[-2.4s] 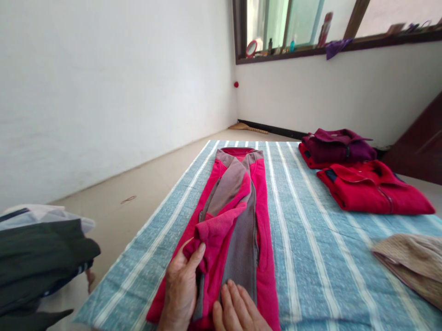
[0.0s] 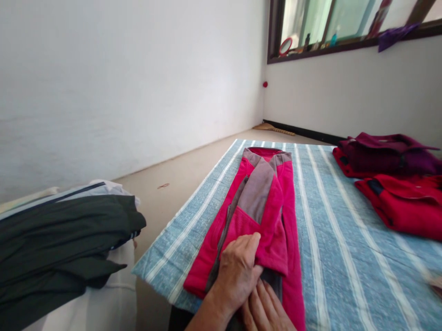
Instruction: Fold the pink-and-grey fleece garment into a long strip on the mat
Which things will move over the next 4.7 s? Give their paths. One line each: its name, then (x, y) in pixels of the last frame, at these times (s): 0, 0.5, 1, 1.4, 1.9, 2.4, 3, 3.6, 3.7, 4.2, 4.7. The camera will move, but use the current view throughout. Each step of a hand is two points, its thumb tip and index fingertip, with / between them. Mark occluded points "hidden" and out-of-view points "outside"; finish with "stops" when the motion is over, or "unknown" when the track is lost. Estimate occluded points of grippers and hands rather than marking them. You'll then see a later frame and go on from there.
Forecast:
left hand: (252, 264)/(263, 239) (246, 232)/(239, 227) (239, 230)/(234, 228) (235, 228)/(231, 228) (236, 230)/(234, 230) (248, 244)/(240, 232) (253, 251)/(250, 234) (254, 248)/(248, 232) (254, 246)/(246, 232) (246, 235)/(235, 228) (250, 240)/(240, 230)
right hand: (256, 313)/(243, 296) (255, 307)/(242, 291) (251, 304)/(241, 289) (235, 307)/(237, 291) (274, 207)/(272, 209) (271, 201)/(270, 204) (269, 202)/(271, 205) (264, 201)/(264, 202) (264, 203)/(263, 202) (260, 205)/(261, 201) (259, 218)/(259, 206)

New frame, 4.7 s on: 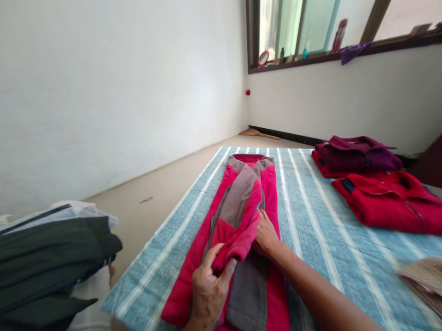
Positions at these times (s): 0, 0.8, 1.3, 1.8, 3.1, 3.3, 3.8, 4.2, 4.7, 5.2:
left hand: (232, 257)/(223, 246) (236, 266)/(228, 251) (240, 270)/(233, 253) (240, 270)/(233, 253) (228, 258)/(221, 247) (225, 254)/(216, 245) (226, 252)/(217, 244) (231, 253)/(221, 245) (235, 254)/(225, 244) (236, 256)/(226, 245)
right hand: (245, 229)/(244, 216) (246, 243)/(236, 233) (249, 242)/(235, 233) (248, 244)/(239, 231) (244, 243)/(238, 231) (243, 241)/(238, 228) (263, 215)/(256, 214) (275, 206)/(270, 203) (269, 213)/(263, 212) (269, 213)/(263, 212)

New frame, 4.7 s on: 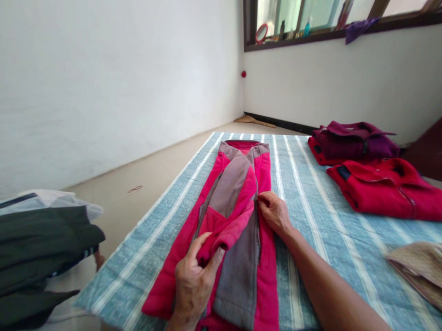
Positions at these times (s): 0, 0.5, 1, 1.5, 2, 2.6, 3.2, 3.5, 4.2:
right hand: (261, 201)/(255, 200) (261, 202)/(254, 201) (258, 205)/(254, 200) (261, 209)/(254, 202) (266, 215)/(253, 199) (269, 213)/(255, 203) (262, 213)/(254, 201) stops

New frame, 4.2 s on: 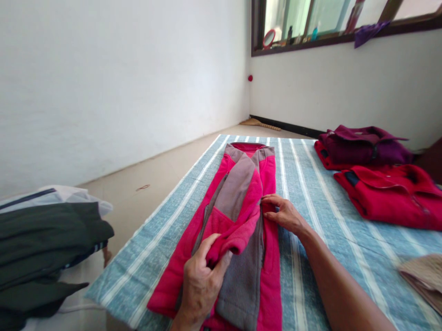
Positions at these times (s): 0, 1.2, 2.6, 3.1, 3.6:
left hand: (228, 249)/(219, 236) (215, 239)/(209, 234) unknown

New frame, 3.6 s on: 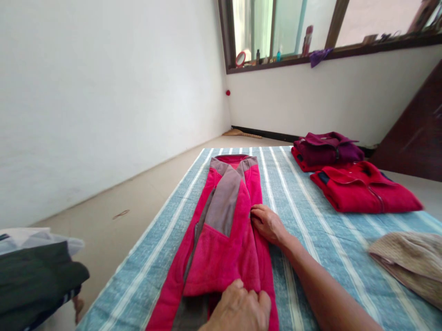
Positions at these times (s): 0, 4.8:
left hand: (258, 308)/(258, 312) (213, 302)/(206, 267)
right hand: (254, 217)/(246, 218) outside

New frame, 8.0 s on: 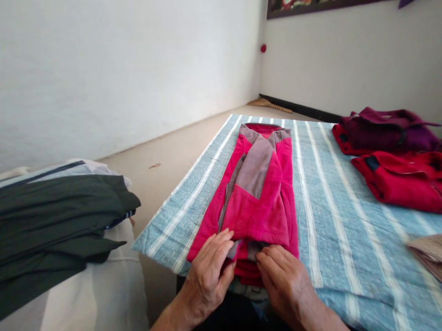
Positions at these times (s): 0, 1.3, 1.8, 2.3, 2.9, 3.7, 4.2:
left hand: (227, 259)/(236, 244) (229, 257)/(236, 248) (230, 262)/(238, 259) (233, 257)/(242, 250) (233, 259)/(242, 252) (242, 240)/(248, 230) (239, 240)/(247, 225)
right hand: (263, 265)/(257, 273) (267, 259)/(257, 261) (266, 260)/(257, 264) (263, 260)/(255, 266) (260, 270)/(254, 272) (258, 270)/(252, 271) (259, 271)/(250, 259)

